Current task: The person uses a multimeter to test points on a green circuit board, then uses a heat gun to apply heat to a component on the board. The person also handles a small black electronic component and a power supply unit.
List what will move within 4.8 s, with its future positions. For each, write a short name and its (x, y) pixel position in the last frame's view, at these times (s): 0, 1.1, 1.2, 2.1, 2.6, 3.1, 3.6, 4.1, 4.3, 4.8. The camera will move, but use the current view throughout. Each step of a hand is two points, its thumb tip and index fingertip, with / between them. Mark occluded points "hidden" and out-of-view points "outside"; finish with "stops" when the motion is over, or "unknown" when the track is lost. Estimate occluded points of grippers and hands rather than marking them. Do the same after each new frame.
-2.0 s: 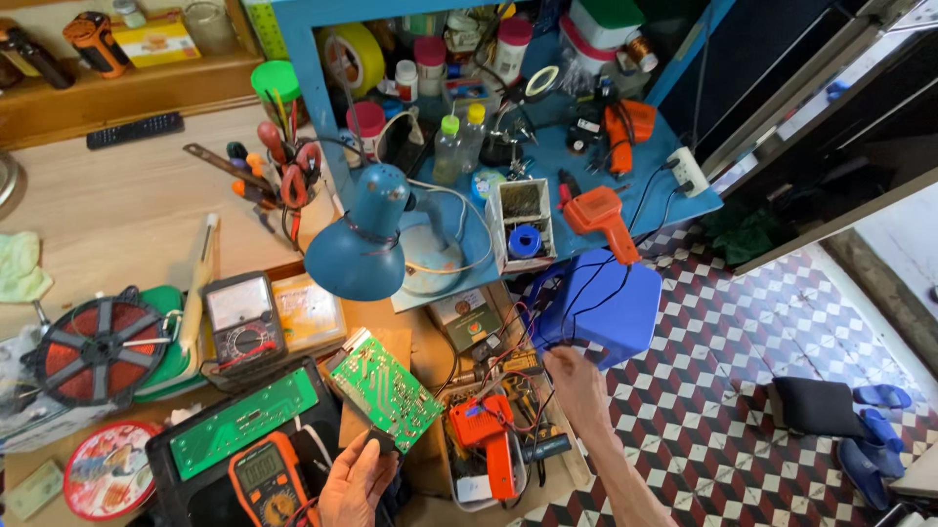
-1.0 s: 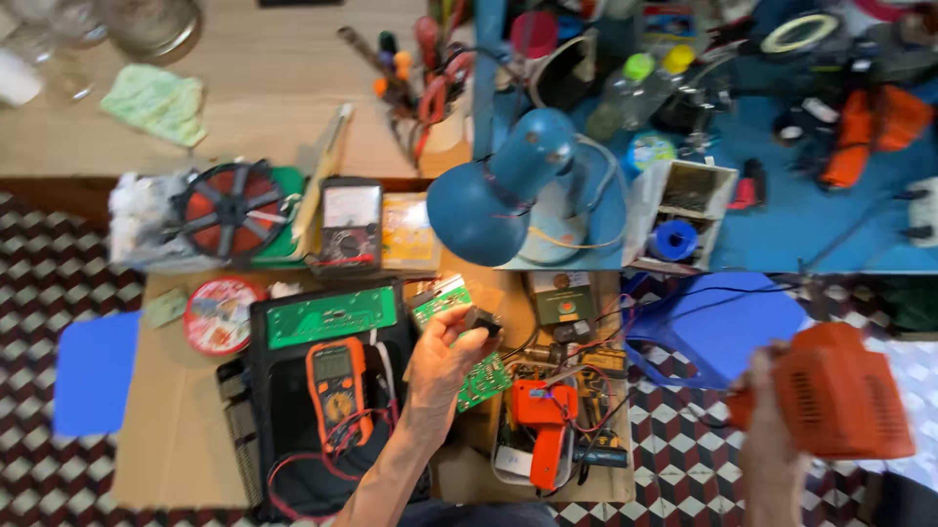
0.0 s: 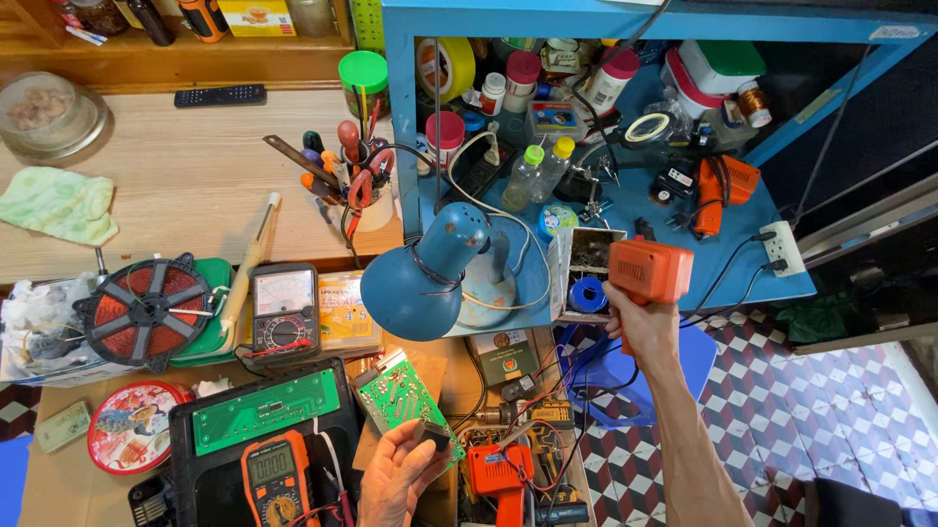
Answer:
orange soldering gun: (648, 274) (675, 304) (681, 336) outside outside outside (662, 285) (657, 266) (676, 286) (602, 460)
small black component: (434, 435) (436, 439) (438, 438) (444, 475) (463, 454) (503, 459) (482, 456) (475, 453) (474, 450) (460, 431)
left hand: (424, 445)/(418, 427) (428, 449)/(421, 427) (432, 447)/(424, 422) (437, 482)/(435, 454) (459, 466)/(454, 436) (503, 474)/(488, 443) (478, 470)/(466, 445) (468, 466)/(456, 441) (470, 465)/(459, 440) (461, 448)/(446, 421)
right hand: (606, 285)/(610, 293) (625, 308)/(631, 304) (629, 339)/(633, 332) (635, 523)/(643, 523) outside (634, 492)/(638, 482) (615, 291)/(620, 294) (613, 272)/(619, 270) (625, 290)/(633, 282) (560, 471)/(564, 451)

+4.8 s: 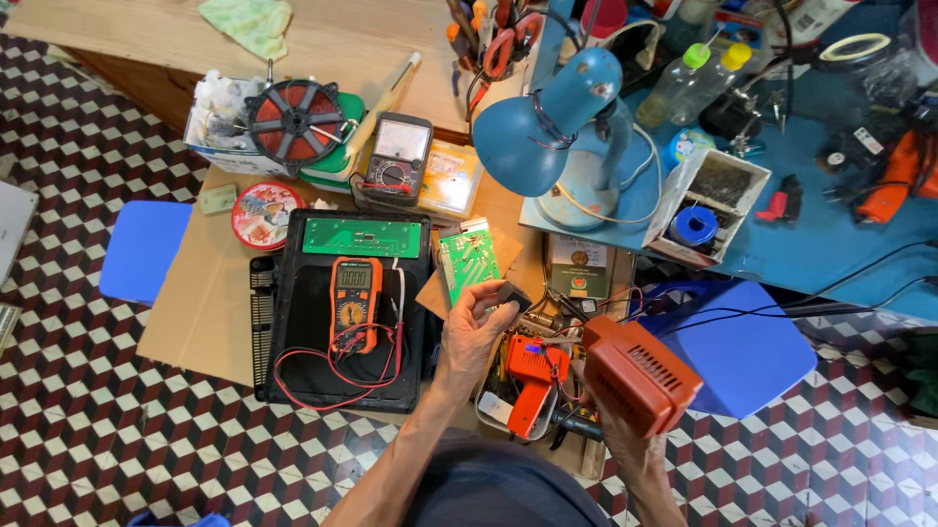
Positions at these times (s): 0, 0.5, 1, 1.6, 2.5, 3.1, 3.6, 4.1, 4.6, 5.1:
orange soldering gun: (640, 375) (597, 380) (594, 378) (607, 385) (595, 386) (607, 380) stops
left hand: (509, 310)/(503, 286) (501, 314)/(491, 287) (494, 308)/(492, 286) (479, 298)/(492, 300) (488, 297)/(496, 307) (493, 298)/(503, 303) (514, 314)/(508, 293) stops
right hand: (592, 375)/(603, 360) (561, 381)/(565, 363) (566, 390)/(563, 369) (564, 388)/(568, 368) (582, 411)/(575, 394) (565, 385)/(567, 363) (580, 390)/(577, 373) (564, 378)/(570, 356) (572, 390)/(574, 370) (581, 398)/(570, 378)

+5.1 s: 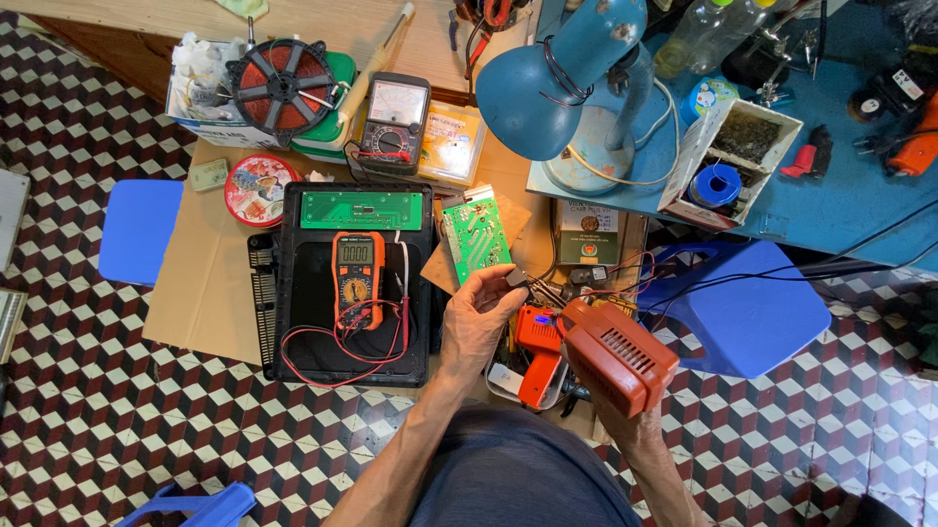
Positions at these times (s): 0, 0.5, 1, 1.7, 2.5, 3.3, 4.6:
orange soldering gun: (619, 354) (651, 350) (802, 255) (790, 212) (798, 235) stops
green circuit board with heatsink: (476, 237) (476, 237) (476, 237) (476, 237) (476, 237) (476, 237) (477, 278)
small black component: (514, 277) (507, 283) (500, 292) (498, 249) (505, 228) (424, 228) (444, 303)
left hand: (523, 295)/(513, 269) (509, 291)/(505, 272) (480, 290)/(494, 282) (480, 257)/(495, 239) (507, 248)/(505, 221) (421, 238)/(424, 226) (444, 319)/(442, 293)
right hand: (591, 373)/(579, 354) (612, 373)/(636, 350) (808, 274)/(843, 265) (805, 256)/(840, 251) (518, 227)/(522, 219) (496, 265)/(526, 236) (521, 295)/(488, 284)

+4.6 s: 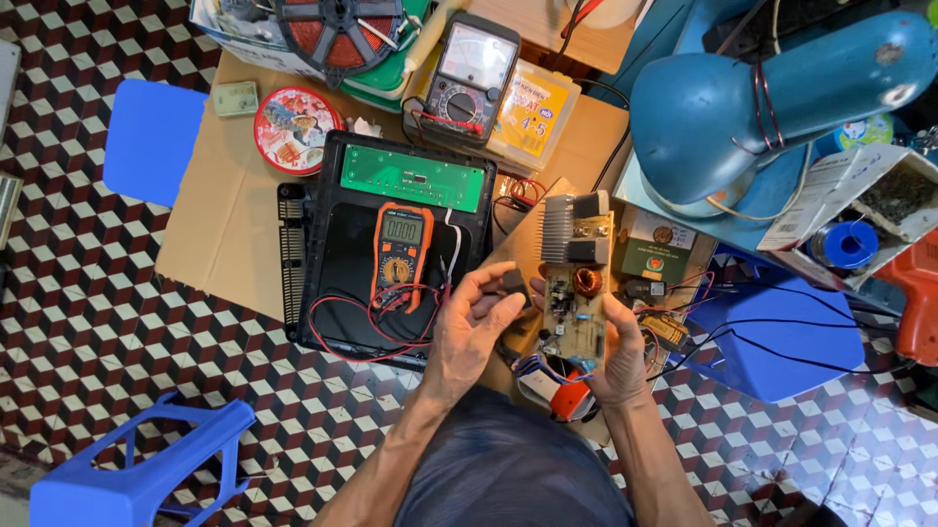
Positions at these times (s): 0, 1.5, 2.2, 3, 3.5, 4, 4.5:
green circuit board with heatsink: (575, 278) (597, 295) (586, 301) (578, 301) (576, 299) (569, 297) (563, 294)
small black component: (513, 283) (571, 344) (565, 343) (565, 339) (564, 337) (560, 333) (555, 328)
left hand: (514, 304)/(511, 268) (575, 362)/(561, 324) (567, 356)/(558, 329) (563, 352)/(559, 323) (562, 353)/(556, 326) (559, 347)/(554, 323) (550, 341)/(548, 321)
right hand: (610, 297)/(561, 264) (622, 312)/(571, 270) (607, 317)/(567, 268) (597, 318)/(560, 271) (594, 317)/(561, 270) (585, 312)/(560, 266) (577, 305)/(560, 267)

